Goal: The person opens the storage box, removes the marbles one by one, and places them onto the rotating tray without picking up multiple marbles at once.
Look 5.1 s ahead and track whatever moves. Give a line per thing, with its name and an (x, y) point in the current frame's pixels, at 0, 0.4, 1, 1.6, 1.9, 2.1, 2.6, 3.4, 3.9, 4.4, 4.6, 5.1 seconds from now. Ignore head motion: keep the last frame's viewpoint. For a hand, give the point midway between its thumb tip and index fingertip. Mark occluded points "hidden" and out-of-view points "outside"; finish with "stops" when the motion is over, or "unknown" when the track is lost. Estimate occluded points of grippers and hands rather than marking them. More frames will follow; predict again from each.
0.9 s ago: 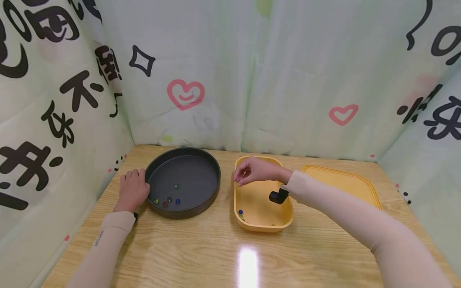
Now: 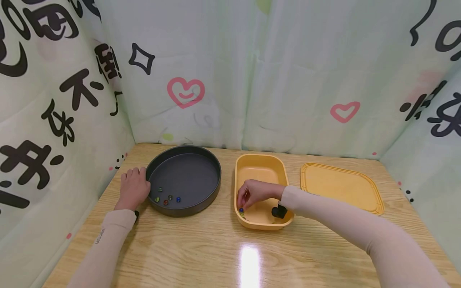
blue glass marble: (241, 210) (242, 211) (242, 210) (243, 202) (243, 192) (242, 183) (233, 166) (204, 149) (183, 157) (179, 167) (180, 169) (181, 175)
right hand: (247, 208) (247, 210) (248, 210) (249, 202) (248, 193) (247, 184) (240, 167) (212, 151) (193, 157) (191, 169) (192, 171) (194, 177)

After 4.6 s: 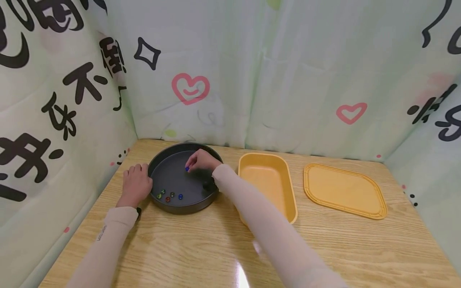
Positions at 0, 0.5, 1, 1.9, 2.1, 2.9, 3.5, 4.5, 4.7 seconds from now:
blue glass marble: (187, 169) (189, 175) (172, 199) stops
yellow-green glass marble: (244, 213) (244, 213) (244, 213) (244, 213) (244, 213) (245, 212) (246, 213) (248, 188) (245, 179)
right hand: (195, 169) (197, 175) (199, 169) (235, 178) (245, 191) (250, 212) (251, 213) (254, 187) (252, 178)

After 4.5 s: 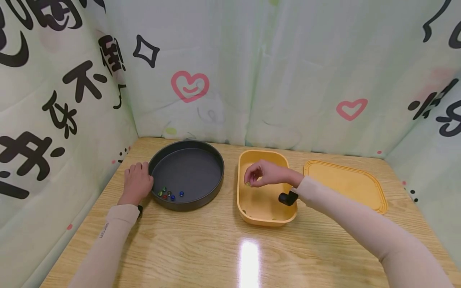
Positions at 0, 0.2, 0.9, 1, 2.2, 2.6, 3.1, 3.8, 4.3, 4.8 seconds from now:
yellow-green glass marble: (248, 185) (245, 176) (219, 152) (213, 150) (182, 161) (183, 163) (185, 166) (184, 176) stops
right hand: (254, 184) (252, 176) (226, 153) (221, 151) (192, 162) (195, 165) (196, 169) (197, 164) (201, 163) (236, 184)

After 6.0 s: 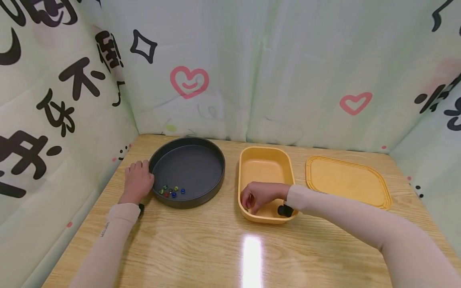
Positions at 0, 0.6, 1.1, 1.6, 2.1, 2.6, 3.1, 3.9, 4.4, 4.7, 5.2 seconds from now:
clear glass marble: (249, 210) (249, 210) (250, 207) (250, 206) (248, 196) (237, 178) (213, 157) (186, 151) (188, 158) (192, 161) (193, 163)
right hand: (254, 211) (254, 211) (254, 208) (255, 204) (253, 196) (243, 178) (221, 159) (195, 153) (197, 158) (201, 161) (202, 160)

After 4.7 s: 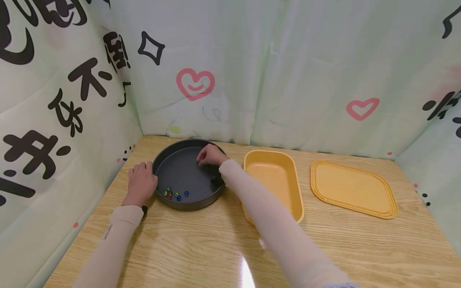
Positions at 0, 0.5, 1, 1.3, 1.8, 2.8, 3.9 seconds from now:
clear glass marble: (198, 164) (199, 166) (200, 173) stops
right hand: (205, 163) (206, 161) (213, 148) (227, 159) (250, 183) (258, 211) (261, 216)

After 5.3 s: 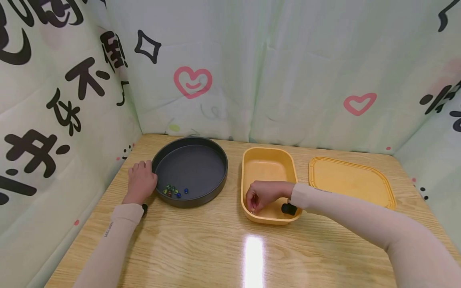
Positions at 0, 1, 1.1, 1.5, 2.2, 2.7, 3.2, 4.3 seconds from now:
clear marble with pale swirl: (254, 211) (237, 173) (232, 168) (210, 150) (187, 156) (191, 166) (192, 169) (175, 176)
right hand: (258, 210) (243, 174) (238, 169) (217, 151) (194, 155) (198, 165) (199, 167) unknown

